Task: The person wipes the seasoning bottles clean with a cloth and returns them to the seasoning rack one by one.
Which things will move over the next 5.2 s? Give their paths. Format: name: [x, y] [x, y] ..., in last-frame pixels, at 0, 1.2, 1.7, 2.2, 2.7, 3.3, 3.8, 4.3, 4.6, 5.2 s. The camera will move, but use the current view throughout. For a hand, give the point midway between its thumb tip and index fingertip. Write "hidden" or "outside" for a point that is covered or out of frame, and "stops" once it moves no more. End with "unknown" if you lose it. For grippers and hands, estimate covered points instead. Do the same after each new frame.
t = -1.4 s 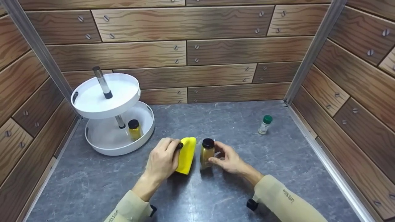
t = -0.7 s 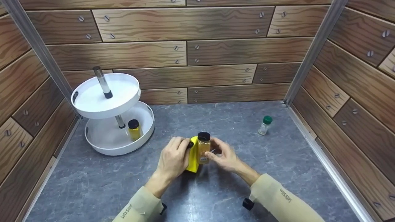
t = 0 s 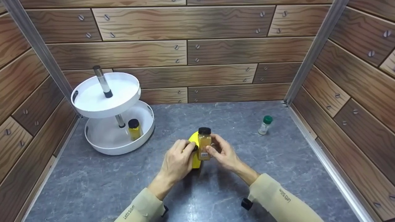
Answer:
black-capped bottle of brown seasoning: [204, 144] [203, 143] [204, 138] [204, 139] [202, 146] [204, 140] [205, 140] [206, 145] [207, 148] [210, 155]
yellow and black cloth: [194, 152] [195, 151] [193, 152] [194, 156] [193, 154] [191, 152] [190, 160] [185, 158] [184, 158] [181, 158]
left hand: [200, 149] [200, 146] [201, 154] [200, 151] [200, 145] [201, 157] [194, 155] [186, 149] [184, 149] [182, 149]
right hand: [211, 144] [210, 144] [211, 140] [211, 141] [208, 147] [211, 142] [212, 142] [213, 147] [214, 150] [216, 157]

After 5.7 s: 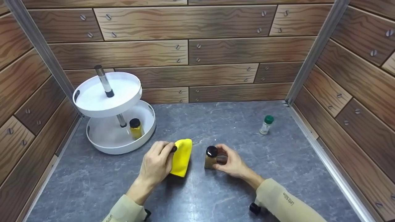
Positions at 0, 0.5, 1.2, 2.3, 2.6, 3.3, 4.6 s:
black-capped bottle of brown seasoning: [210, 157] [211, 158] [209, 158] [206, 150] [203, 148] stops
yellow and black cloth: [181, 158] [181, 158] [183, 159] [188, 156] [190, 155] stops
left hand: [180, 148] [181, 148] [184, 149] [192, 145] [194, 143] [199, 146] [201, 142]
right hand: [219, 159] [217, 158] [215, 160] [211, 151] [208, 149] [208, 146] [208, 145]

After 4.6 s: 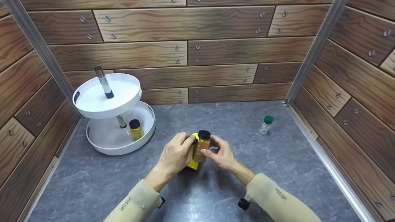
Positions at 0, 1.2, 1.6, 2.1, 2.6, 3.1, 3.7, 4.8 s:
black-capped bottle of brown seasoning: [202, 146] [202, 147] [201, 147] [204, 139] [205, 137] [208, 140] [209, 149] [210, 158]
yellow and black cloth: [193, 155] [192, 159] [192, 155] [193, 160] [190, 162] [186, 160] stops
left hand: [200, 142] [198, 144] [198, 143] [198, 151] [194, 151] [188, 148] stops
right hand: [207, 146] [207, 147] [206, 147] [210, 140] [210, 138] [213, 141] [214, 151] [215, 159]

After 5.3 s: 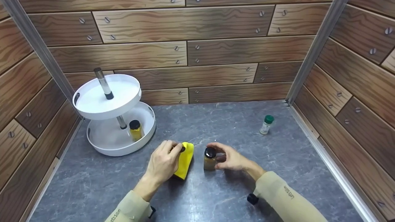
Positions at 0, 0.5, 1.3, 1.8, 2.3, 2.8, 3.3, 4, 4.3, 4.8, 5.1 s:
black-capped bottle of brown seasoning: [210, 159] [210, 158] [208, 159] [210, 154] [207, 150] [203, 149] [206, 144] [203, 150] [205, 147] [209, 139] [207, 142]
yellow and black cloth: [184, 161] [184, 161] [185, 161] [186, 159] [190, 156] [193, 158] [194, 158] [194, 157] [196, 158] [196, 161] [197, 164]
left hand: [187, 149] [186, 149] [188, 150] [189, 147] [194, 144] [199, 147] [200, 158] [201, 146] [201, 151] [201, 156] [201, 151]
right hand: [216, 158] [215, 159] [213, 161] [214, 155] [211, 149] [207, 148] [211, 144] [207, 149] [209, 147] [214, 139] [212, 142]

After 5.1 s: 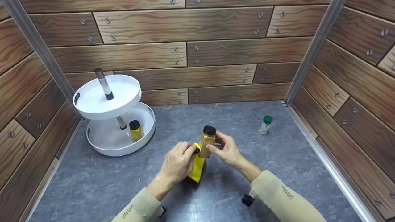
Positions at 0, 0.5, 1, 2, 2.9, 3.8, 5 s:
black-capped bottle of brown seasoning: [207, 142] [201, 151] [204, 145] [211, 132] [210, 132] [209, 135] [208, 135]
yellow and black cloth: [197, 164] [192, 154] [194, 159] [197, 162] [201, 166] [198, 162] [198, 163]
left hand: [201, 151] [198, 143] [200, 153] [199, 149] [205, 150] [199, 144] [198, 145]
right hand: [211, 142] [204, 150] [208, 145] [217, 134] [215, 134] [213, 138] [212, 137]

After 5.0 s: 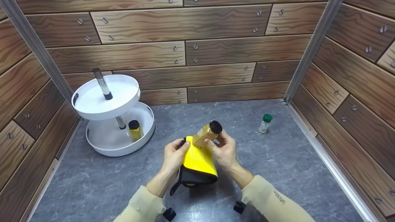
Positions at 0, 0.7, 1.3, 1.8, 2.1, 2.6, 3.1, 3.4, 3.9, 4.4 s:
black-capped bottle of brown seasoning: [207, 134] [211, 135] [211, 138] [207, 140] [202, 141] [192, 138] [173, 129] [166, 126] [160, 124] [159, 123]
yellow and black cloth: [198, 162] [187, 163] [174, 166] [169, 168] stops
left hand: [197, 144] [188, 147] [171, 151] [159, 157] [158, 157] [153, 152] [145, 146] [141, 146] [140, 147] [138, 146]
right hand: [212, 136] [216, 136] [216, 141] [212, 143] [207, 143] [197, 140] [180, 131] [172, 128] [166, 125] [165, 125]

